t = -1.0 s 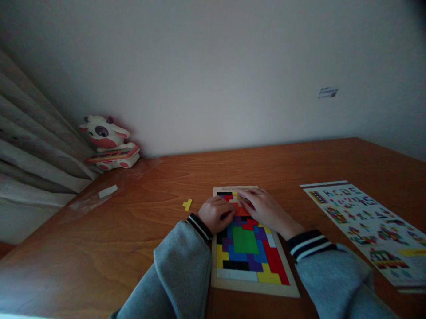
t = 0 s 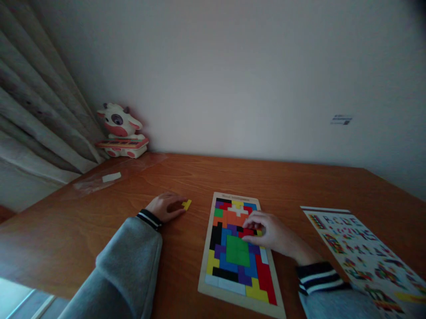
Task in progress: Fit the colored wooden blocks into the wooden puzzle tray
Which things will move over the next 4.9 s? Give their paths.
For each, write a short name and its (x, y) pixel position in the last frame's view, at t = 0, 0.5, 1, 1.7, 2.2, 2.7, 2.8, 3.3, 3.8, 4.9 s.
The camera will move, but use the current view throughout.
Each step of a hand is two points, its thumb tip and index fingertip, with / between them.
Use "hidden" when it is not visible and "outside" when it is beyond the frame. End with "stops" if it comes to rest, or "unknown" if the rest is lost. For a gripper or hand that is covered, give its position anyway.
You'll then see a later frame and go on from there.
yellow wooden block: (187, 205) (198, 207) (205, 205) (205, 205) (206, 206) (200, 201) (199, 202) (217, 207) (236, 212) (234, 207)
red wooden block: (248, 233) (250, 209) (247, 204) (245, 201) (246, 205) (250, 199) (250, 199) (250, 199) (250, 199) (257, 196)
left hand: (184, 210)/(187, 199) (197, 210)/(198, 205) (206, 196)/(206, 194) (213, 205)/(215, 203) (211, 212)/(214, 202) (204, 203)/(208, 198) (201, 203)/(208, 197) (198, 197)/(206, 194) (238, 212)/(242, 214) (221, 194)/(221, 192)
right hand: (244, 238)/(244, 231) (252, 206)/(250, 211) (248, 206)/(246, 202) (250, 206)/(248, 199) (248, 208)/(245, 204) (255, 202)/(254, 200) (256, 202)/(254, 200) (256, 202)/(254, 199) (256, 201)/(254, 199) (260, 203)/(261, 198)

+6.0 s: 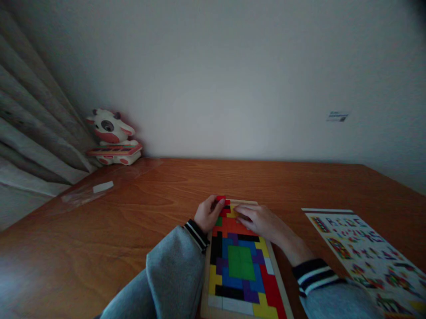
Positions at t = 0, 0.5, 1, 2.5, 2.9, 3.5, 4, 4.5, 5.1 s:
yellow wooden block: (234, 206) (234, 206) (234, 206) hidden (231, 206) (224, 200) (222, 198) (222, 198) (219, 196)
red wooden block: (221, 199) (223, 201) (223, 201) (218, 196) (222, 199) (216, 196) (214, 194) stops
left hand: (225, 201)/(224, 206) (227, 202)/(224, 210) (226, 203)/(225, 209) (221, 196)/(222, 199) (226, 201)/(230, 206) (221, 196)/(224, 201) (218, 194)/(222, 198) stops
right hand: (239, 219)/(231, 214) (240, 220)/(233, 213) (242, 216)/(232, 210) (241, 203)/(235, 203) (236, 204)/(232, 204) (244, 206)/(242, 203) (236, 210)/(232, 205) (233, 211)/(230, 206) (238, 208)/(234, 204)

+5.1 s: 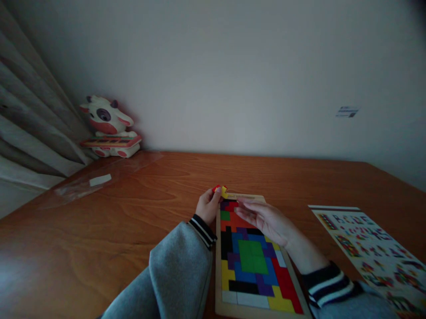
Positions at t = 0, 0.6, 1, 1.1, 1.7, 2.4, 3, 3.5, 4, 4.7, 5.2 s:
yellow wooden block: (224, 191) (224, 192) (223, 191) (223, 192) (225, 194) (227, 197) (227, 197) (228, 197) (228, 197) (234, 204) (232, 201)
red wooden block: (217, 188) (218, 188) (215, 188) (215, 188) (218, 189) (219, 191) (220, 191) (220, 192) (220, 192) (227, 198) (226, 197)
red wooden block: (232, 206) (231, 203) (230, 201) (230, 201) (257, 195) (250, 205) (247, 201) (243, 208) stops
left hand: (223, 188)/(226, 192) (223, 189)/(226, 192) (221, 188)/(225, 190) (221, 187)/(225, 190) (224, 190)/(226, 197) (227, 193)/(228, 198) (226, 193)/(227, 199) (226, 194)/(227, 199) (227, 193)/(227, 200) (234, 201)/(233, 205) (231, 200)/(230, 204)
right hand: (245, 204)/(240, 199) (234, 206)/(229, 199) (226, 207)/(223, 202) (231, 204)/(229, 199) (258, 198)/(257, 194) (252, 201)/(249, 200) (252, 202)/(247, 200) (247, 207)/(245, 208) (262, 198)/(259, 195) (251, 203)/(253, 195) (259, 202)/(255, 200)

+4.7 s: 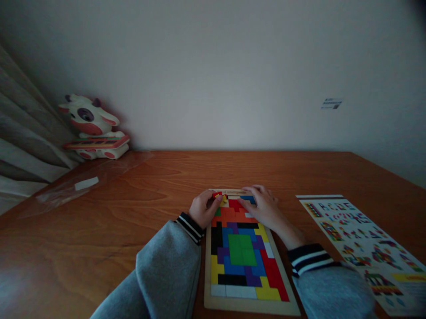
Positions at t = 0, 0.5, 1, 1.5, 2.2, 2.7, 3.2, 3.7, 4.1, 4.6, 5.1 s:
yellow wooden block: (224, 199) (222, 197) (216, 192) (209, 186) (205, 186) (219, 194) (217, 195) (225, 204) (218, 194) stops
red wooden block: (217, 194) (216, 193) (209, 188) (211, 184) (209, 190) (215, 198) (212, 191) (232, 201) (246, 188) (250, 191) (246, 200)
purple wooden block: hidden hidden hidden (211, 195) (203, 192) (197, 190) stops
blue wooden block: (248, 198) (248, 198) (250, 198) (246, 196) (246, 195) (250, 194) (262, 193) (264, 196) hidden hidden hidden
left hand: (223, 197)/(223, 201) (221, 196)/(220, 200) (216, 188)/(218, 194) (204, 182)/(210, 187) (209, 191)/(212, 191) (217, 200)/(221, 200) (214, 194)/(216, 202) (222, 201)/(226, 210) (217, 194)/(219, 194) (216, 197)/(216, 196) (216, 197)/(216, 197)
right hand: (242, 197)/(243, 189) (248, 196)/(245, 194) (244, 196)/(244, 193) (246, 198)/(241, 196) (250, 198)/(244, 195) (251, 200)/(243, 190) (264, 193)/(263, 193) (231, 204)/(229, 201) (244, 191)/(246, 192) (251, 191)/(253, 186) (251, 198)/(250, 199)

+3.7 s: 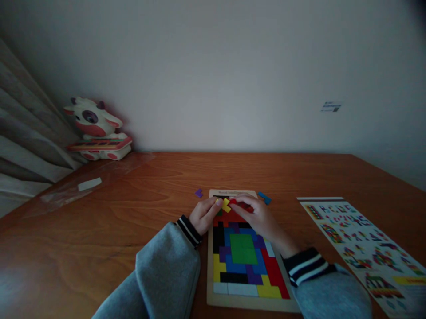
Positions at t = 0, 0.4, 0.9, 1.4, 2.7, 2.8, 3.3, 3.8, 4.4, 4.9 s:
yellow wooden block: (226, 205) (219, 195) (217, 198) (218, 198) (214, 193) (211, 191) (215, 195) (218, 198) (217, 197) (227, 204)
red wooden block: (232, 202) (246, 190) (251, 193) (247, 202) (244, 205) (245, 205) stops
black wooden bar block: (222, 198) (222, 198) (222, 198) (222, 198) (222, 198) (222, 198) (230, 198) (236, 198) stops
left hand: (222, 202)/(227, 211) (218, 196)/(220, 196) (216, 198)/(216, 197) (217, 198)/(217, 198) (212, 191)/(211, 190) (210, 189)/(209, 188) (213, 193)/(213, 193) (215, 196)/(215, 195) (215, 196)/(215, 195) (225, 203)/(227, 205)
right hand: (232, 205)/(229, 202) (245, 192)/(246, 193) (252, 192)/(254, 187) (251, 199)/(251, 200) (247, 200)/(242, 197) (244, 201)/(236, 194) (245, 204)/(237, 188) (256, 198)/(248, 185) (265, 197)/(269, 194) (264, 201)/(265, 195)

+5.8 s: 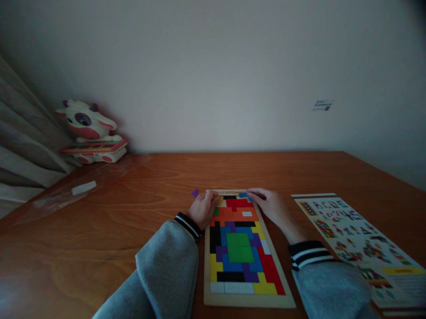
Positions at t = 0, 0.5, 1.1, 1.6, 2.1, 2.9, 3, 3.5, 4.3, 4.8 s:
wooden puzzle tray: (240, 243) (240, 243) (240, 243) (241, 243) (247, 274) (245, 279) stops
yellow wooden block: (220, 201) (223, 202) (218, 195) (240, 192) (240, 202) (231, 206) (232, 203) (228, 204) (223, 211) (225, 209)
yellow wooden block: hidden hidden hidden (216, 197) (217, 216) (223, 226) (223, 226) (219, 226) stops
blue wooden block: (244, 195) (245, 199) hidden hidden (248, 216) hidden hidden hidden hidden hidden
left hand: (219, 197)/(220, 198) (219, 199)/(223, 199) (216, 192)/(215, 194) (215, 197)/(215, 185) (215, 217)/(216, 206) (220, 244)/(223, 235) (220, 242)/(223, 235) (217, 230)/(218, 219) (215, 226)/(216, 221) (217, 228)/(216, 222)
right hand: (249, 193)/(246, 192) (249, 191)/(246, 191) (235, 202)/(229, 196) (240, 196)/(236, 190) (243, 204)/(242, 206) (231, 211)/(229, 206) (231, 209)/(228, 201) (231, 209)/(228, 200) (227, 218)/(228, 220) (226, 214)/(228, 220)

